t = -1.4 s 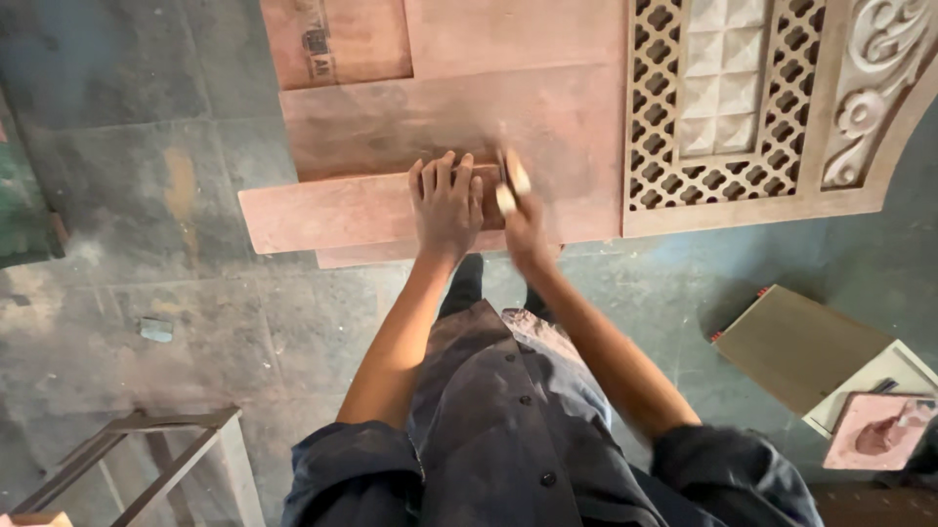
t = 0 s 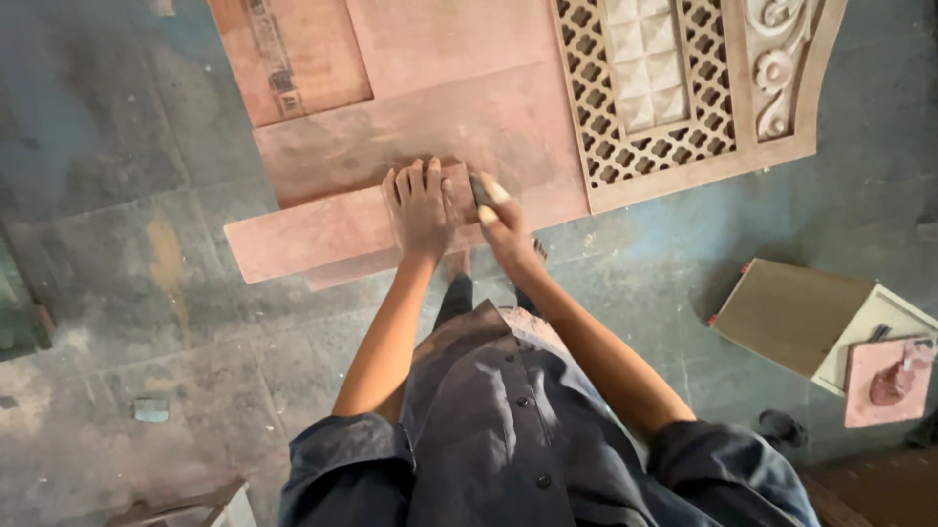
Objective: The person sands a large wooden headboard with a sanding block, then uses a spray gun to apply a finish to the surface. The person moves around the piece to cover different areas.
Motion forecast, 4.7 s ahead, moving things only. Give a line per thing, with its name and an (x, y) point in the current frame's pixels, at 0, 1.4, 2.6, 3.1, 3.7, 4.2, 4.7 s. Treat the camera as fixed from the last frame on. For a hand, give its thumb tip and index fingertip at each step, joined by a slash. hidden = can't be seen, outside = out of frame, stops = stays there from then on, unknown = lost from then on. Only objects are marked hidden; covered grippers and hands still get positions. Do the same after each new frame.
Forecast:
left hand: (446, 184)/(433, 159) (555, 16)/outside outside outside (566, 45)/outside (516, 58)/(494, 11) (528, 40)/outside
right hand: (484, 212)/(483, 191) outside outside outside outside outside outside

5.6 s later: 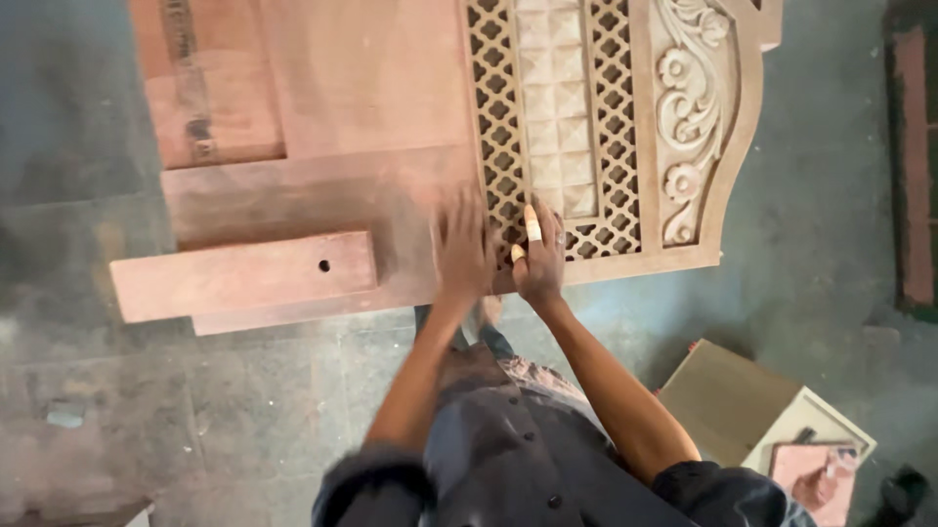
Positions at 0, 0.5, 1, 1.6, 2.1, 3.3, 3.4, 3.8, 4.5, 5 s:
left hand: (496, 231)/(476, 193) (496, 255)/(476, 220) (495, 275)/(465, 237) (478, 227)/(447, 190) (449, 245)/(410, 217) (355, 158)/(306, 161) (348, 162)/(297, 164) (447, 220)/(397, 201) (557, 266)/(534, 230) (596, 248)/(571, 202)
right hand: (523, 247)/(533, 208) (527, 255)/(543, 227) (527, 263)/(545, 234) (524, 268)/(543, 240) (521, 269)/(540, 245) (532, 297)/(562, 275) (543, 297)/(575, 273) (549, 324)/(579, 297) (600, 344)/(629, 315) (594, 345)/(624, 318)

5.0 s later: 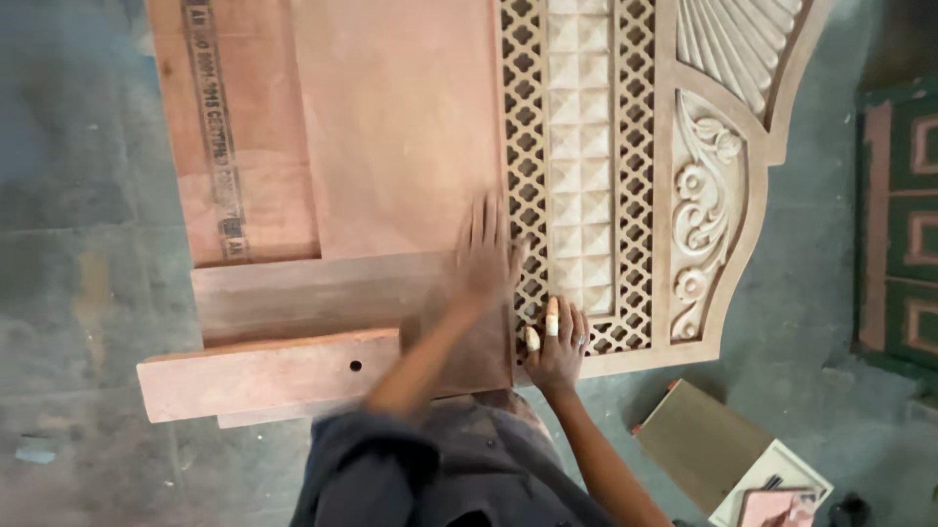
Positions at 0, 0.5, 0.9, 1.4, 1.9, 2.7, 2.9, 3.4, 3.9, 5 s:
small piece of sandpaper: hidden (498, 273) (487, 268) (456, 303) (456, 239) (449, 249) (448, 252) (443, 258) (357, 409) (247, 511)
left hand: (524, 237)/(499, 196) (504, 281)/(482, 256) (493, 266)/(488, 268) (459, 305)/(453, 307) (460, 236)/(454, 234) (499, 122)/(490, 113) (502, 154)/(495, 151) (448, 247)/(451, 252) (345, 399)/(354, 398) (250, 495)/(254, 497)
right hand: (528, 325)/(553, 298) (534, 311)/(559, 284) (521, 274)/(534, 252) (508, 247)/(512, 230) (514, 219)/(517, 212) (531, 328)/(547, 301) (533, 318)/(547, 295) (504, 180)/(524, 154) (527, 302)/(550, 281) outside

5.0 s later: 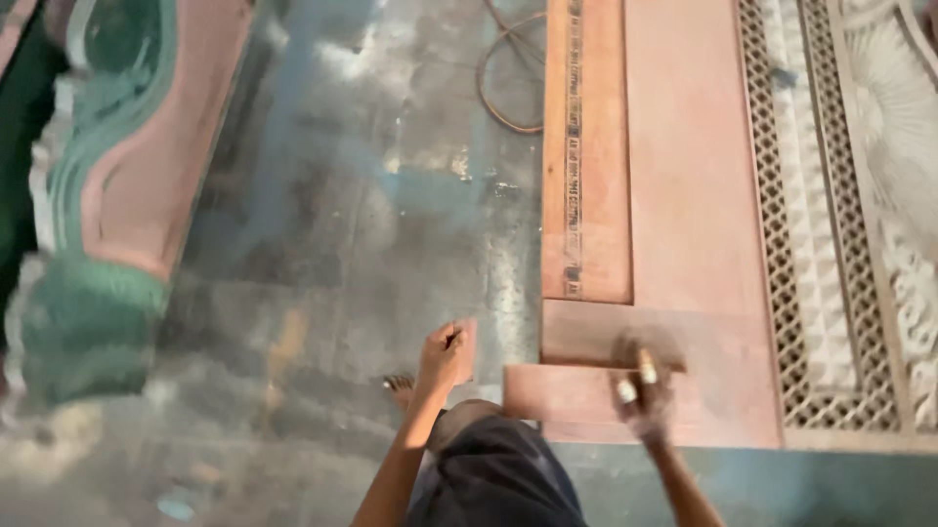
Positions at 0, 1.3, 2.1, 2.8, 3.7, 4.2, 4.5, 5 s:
small piece of sandpaper: (462, 350) (488, 202) hidden hidden hidden hidden hidden hidden
left hand: (465, 332)/(466, 340) (498, 212)/(497, 202) (473, 193)/(500, 197) (474, 197)/(502, 196) (502, 72)/(525, 54) (506, 63)/(527, 54) (506, 66)/(526, 59) (509, 72)/(528, 63)
right hand: (618, 375)/(636, 360) (476, 246)/(510, 247) (493, 271)/(519, 294) (512, 284)/(549, 281) (524, 211)/(546, 238) (507, 222)/(533, 244) (465, 109)/(499, 121) (443, 118)/(476, 132)

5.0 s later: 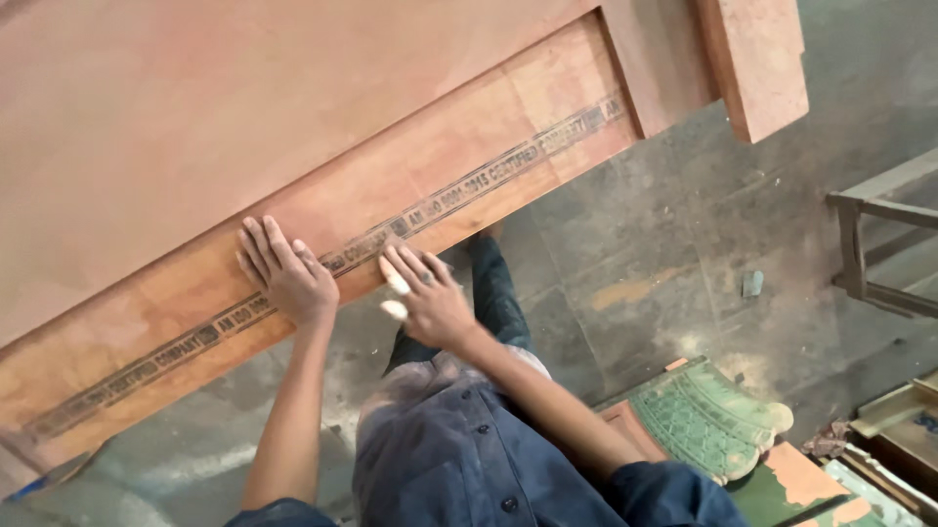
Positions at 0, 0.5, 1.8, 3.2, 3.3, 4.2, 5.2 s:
small piece of sandpaper: hidden hidden (204, 233) (183, 269) (196, 279) hidden hidden
left hand: (298, 242)/(269, 217) (298, 249)/(268, 225) (88, 330)/(35, 316) (81, 323)/(28, 305) (81, 323)/(30, 305) (85, 319)/(32, 303) (97, 322)/(40, 307)
right hand: (399, 295)/(394, 246) (391, 291)/(397, 236) (165, 305)/(163, 253) (159, 313)/(144, 268) (176, 324)/(145, 277) (259, 293)/(275, 252) (249, 350)/(259, 312)

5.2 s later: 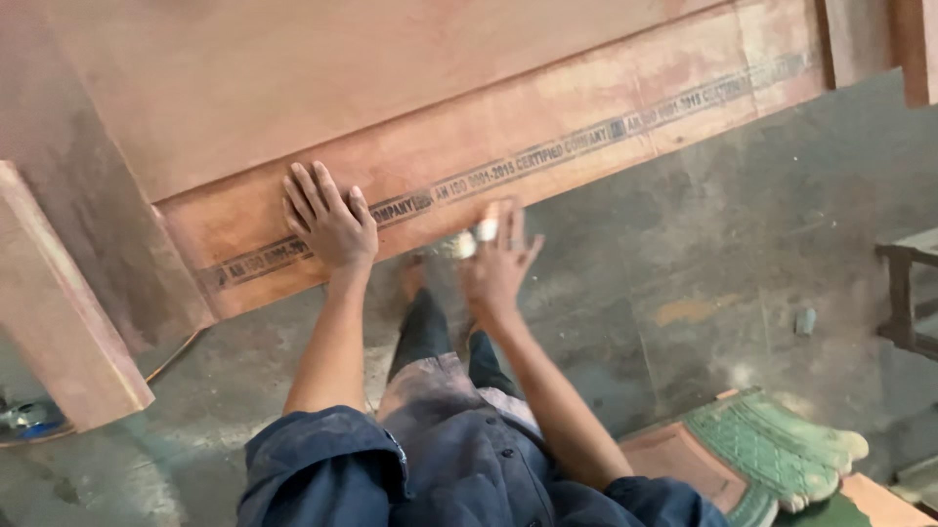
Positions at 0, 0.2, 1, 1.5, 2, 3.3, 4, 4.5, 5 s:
small piece of sandpaper: hidden hidden hidden hidden hidden (207, 187) (223, 259) (221, 283) (243, 282)
left hand: (351, 187)/(310, 161) (349, 188)/(307, 163) (311, 199)/(304, 171) (198, 239)/(170, 205) (198, 237)/(165, 204) (141, 246)/(116, 214) (155, 245)/(129, 215) (158, 245)/(126, 215) (161, 241)/(132, 210)
right hand: (467, 242)/(491, 205) (483, 248)/(497, 204) (374, 191)/(392, 156) (312, 194)/(323, 156) (347, 157)/(380, 123) (221, 230)/(202, 179) (220, 287)/(185, 245) (219, 311)/(194, 269) (245, 335)/(217, 281)

